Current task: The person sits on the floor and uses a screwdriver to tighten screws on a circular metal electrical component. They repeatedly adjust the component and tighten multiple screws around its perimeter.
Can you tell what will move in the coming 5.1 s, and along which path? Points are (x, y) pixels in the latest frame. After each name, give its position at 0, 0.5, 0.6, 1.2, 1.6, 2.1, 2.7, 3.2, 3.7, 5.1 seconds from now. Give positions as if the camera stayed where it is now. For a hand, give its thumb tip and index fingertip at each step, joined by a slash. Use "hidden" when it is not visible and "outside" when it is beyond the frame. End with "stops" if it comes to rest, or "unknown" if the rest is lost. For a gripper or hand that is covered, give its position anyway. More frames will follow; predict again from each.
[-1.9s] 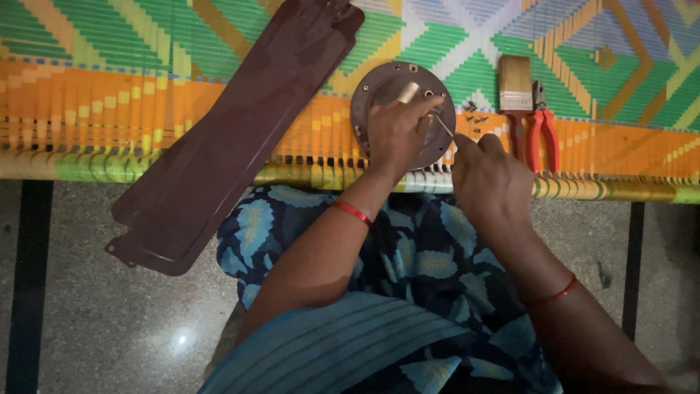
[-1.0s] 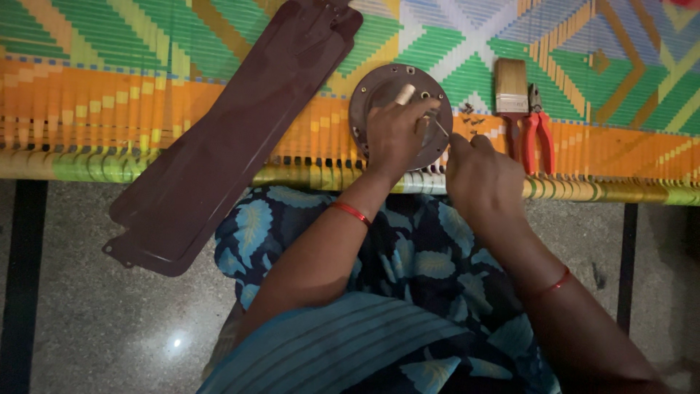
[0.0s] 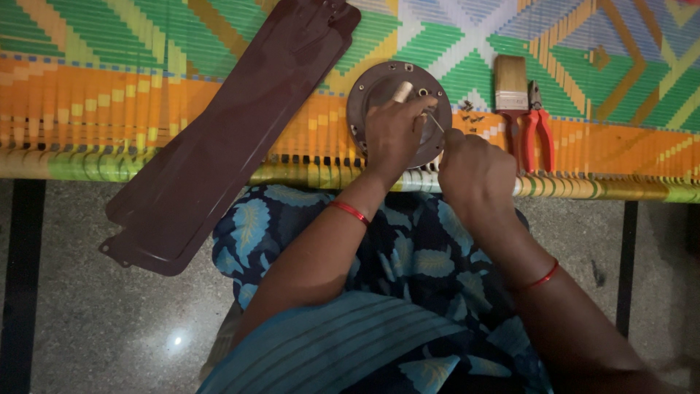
black-handled screwdriver: (448, 137) (448, 134) (452, 137) (453, 141) (453, 141) (448, 138) (448, 136) (475, 129) (457, 109) (456, 111)
left hand: (424, 114)/(433, 101) (424, 116)/(435, 101) (424, 113)/(436, 101) (425, 115)/(435, 100) (424, 116)/(435, 99) (422, 115)/(434, 101) (421, 115)/(431, 101) (426, 119)/(437, 96) (421, 123)/(421, 121) (423, 118)/(425, 116)
right hand: (452, 150)/(455, 152) (455, 144)/(451, 142) (457, 144)/(454, 137) (455, 155)/(455, 136) (453, 152)/(455, 135) (452, 153)/(456, 153) (450, 144)/(452, 150) (484, 124)/(469, 122) (444, 106)/(441, 104) (443, 114)/(438, 115)

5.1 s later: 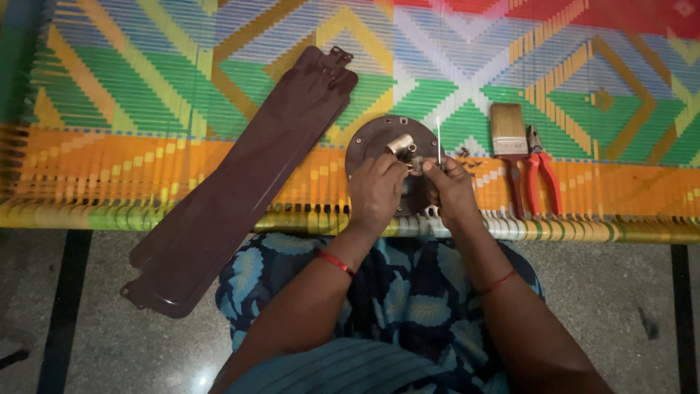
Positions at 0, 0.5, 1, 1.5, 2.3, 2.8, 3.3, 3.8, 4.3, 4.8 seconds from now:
black-handled screwdriver: (440, 161) (439, 166) (447, 171) (460, 190) (454, 187) (449, 184) (444, 181) (443, 178) (470, 168) (469, 195)
left hand: (403, 171)/(404, 169) (405, 173)/(404, 170) (405, 175)/(404, 173) (405, 171)/(403, 170) (411, 172)/(407, 169) (410, 174)/(409, 166) (410, 174)/(409, 165) (410, 173)/(410, 166) (412, 170)/(409, 166) (420, 174)/(425, 145)
right hand: (428, 164)/(424, 165) (425, 174)/(423, 163) (441, 181)/(443, 161) (464, 204)/(462, 189) (455, 191)/(454, 182) (451, 194)/(458, 193) (449, 190)/(455, 194) (451, 179)/(455, 179) (462, 172)/(468, 159) (470, 206)/(479, 189)

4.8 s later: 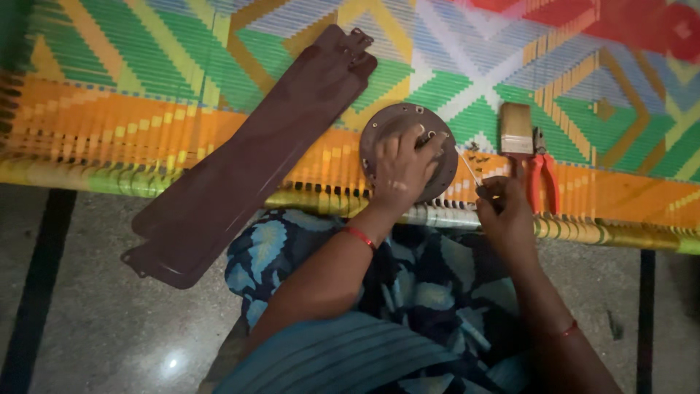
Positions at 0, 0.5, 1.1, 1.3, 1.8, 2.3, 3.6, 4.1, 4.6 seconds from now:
black-handled screwdriver: (480, 187) (477, 193) (470, 182) (466, 181) (462, 179) (454, 173) (455, 167) (462, 168) (462, 169)
right hand: (480, 198)/(490, 182) (481, 205)/(486, 196) (484, 200)/(477, 193) (483, 199)/(473, 193) (476, 200)/(463, 191) (468, 193)/(456, 180) (449, 167)/(472, 168) (470, 174)/(477, 166) (460, 173)/(479, 174)

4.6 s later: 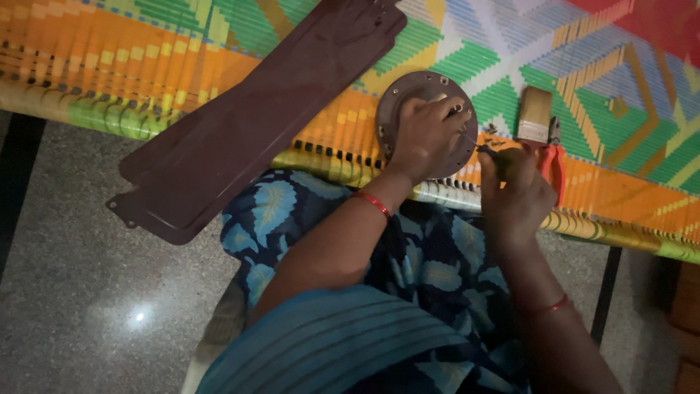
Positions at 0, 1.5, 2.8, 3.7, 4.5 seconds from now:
right hand: (482, 154)/(503, 157) (477, 167)/(503, 163) (476, 149)/(501, 158) (479, 173)/(503, 147) (491, 165)/(511, 158)

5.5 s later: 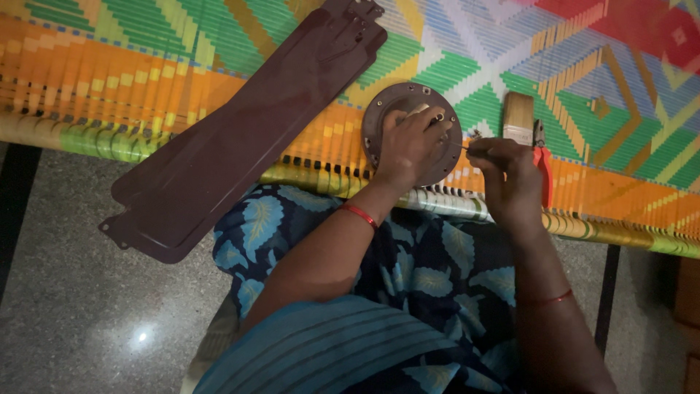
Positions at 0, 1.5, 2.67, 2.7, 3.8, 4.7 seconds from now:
black-handled screwdriver: (472, 150) (492, 167) (463, 167) (463, 167) (466, 154) (464, 155)
right hand: (477, 155)/(494, 147) (507, 173)/(526, 170) (470, 182)/(472, 179) (470, 182)/(472, 179) (459, 159)/(478, 159) (467, 163)/(473, 157)

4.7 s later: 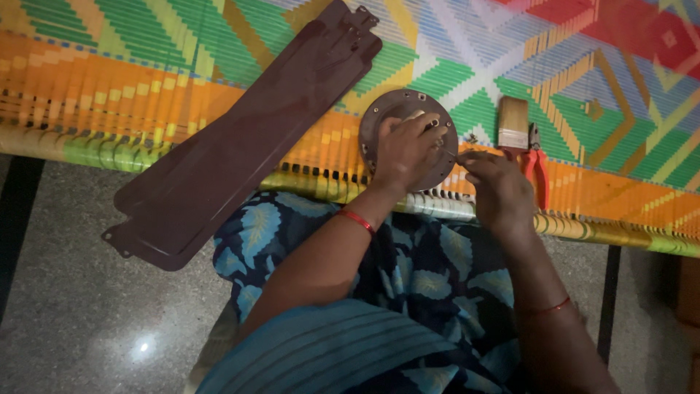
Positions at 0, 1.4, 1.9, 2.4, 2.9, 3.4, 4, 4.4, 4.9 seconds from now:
black-handled screwdriver: (462, 161) (495, 188) (462, 196) (445, 184) (440, 185) (442, 188) (453, 156) (456, 159) (442, 179)
round brown fan motor housing with wired capacitor: (408, 140) (423, 142) (431, 148) (415, 144) (410, 141) (416, 139) (408, 142) (414, 143) (414, 142)
left hand: (435, 146)/(444, 129) (428, 137)/(433, 106) (398, 148)/(395, 134) (395, 145)/(387, 137) (406, 126)/(396, 120) (416, 120)/(402, 120) (410, 148)/(396, 132) (425, 154)/(416, 134) (426, 144)/(415, 123)
right hand: (465, 168)/(470, 163) (530, 175)/(523, 164) (486, 171)/(485, 158) (448, 136)/(435, 146) (435, 146)/(436, 132) (437, 147)/(438, 133) (440, 141)/(440, 135) (440, 144)/(445, 134) (448, 134)/(450, 128)

